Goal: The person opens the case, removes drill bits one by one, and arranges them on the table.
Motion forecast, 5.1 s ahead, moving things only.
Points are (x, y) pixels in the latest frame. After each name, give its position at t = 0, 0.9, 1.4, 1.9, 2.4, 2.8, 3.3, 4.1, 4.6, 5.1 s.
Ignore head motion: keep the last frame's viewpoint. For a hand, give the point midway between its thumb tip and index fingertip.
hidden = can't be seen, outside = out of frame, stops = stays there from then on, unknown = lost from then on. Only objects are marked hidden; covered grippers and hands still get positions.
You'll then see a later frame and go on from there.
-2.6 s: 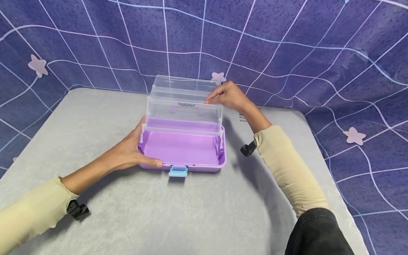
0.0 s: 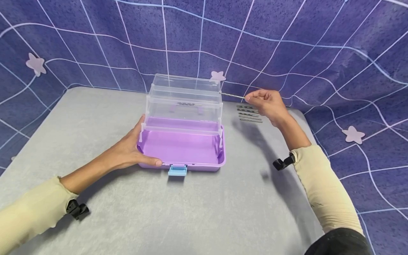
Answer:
thin metal drill bit: (233, 96) (245, 109) (250, 118) (250, 124) stops
right hand: (242, 99) (253, 113) (256, 120) (257, 125) (257, 125) (256, 125) (257, 125) (254, 118) (244, 112) (233, 104)

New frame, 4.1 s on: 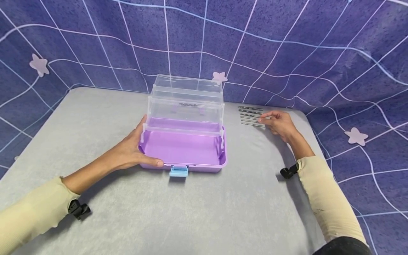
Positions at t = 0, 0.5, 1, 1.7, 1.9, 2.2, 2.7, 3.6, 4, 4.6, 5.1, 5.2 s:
thick twist drill bit: (190, 104) (190, 104) (190, 104) (190, 104) (190, 104) (190, 104) (190, 104) (192, 103) (193, 101) (199, 93) (210, 92) (213, 93)
right hand: (255, 119) (246, 112) (235, 104) (218, 96) (213, 95) (208, 96) (202, 98) (199, 100) (200, 100) (206, 95) (216, 95) (218, 96)

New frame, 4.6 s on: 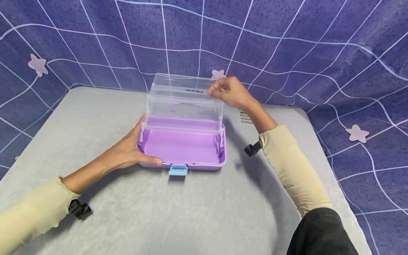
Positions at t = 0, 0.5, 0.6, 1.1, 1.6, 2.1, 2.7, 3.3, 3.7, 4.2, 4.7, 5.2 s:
thick twist drill bit: (198, 91) (208, 91) (211, 91) (221, 96) (247, 105) (252, 124) (253, 127) (252, 126) (248, 125) stops
right hand: (205, 93) (215, 93) (217, 94) (228, 99) (248, 107) (256, 125) (257, 128) (256, 126) (243, 113) (216, 96) (200, 97) (195, 99)

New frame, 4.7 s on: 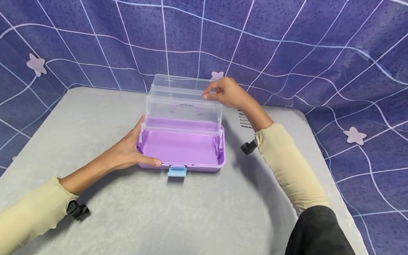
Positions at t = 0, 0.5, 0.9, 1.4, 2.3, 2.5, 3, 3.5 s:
medium twist drill bit: (188, 106) (188, 106) (190, 101) (193, 98) (217, 94) (226, 96) (245, 108) (250, 123)
right hand: (199, 98) (195, 101) (196, 101) (200, 99) (221, 97) (231, 99) (247, 112) (253, 126)

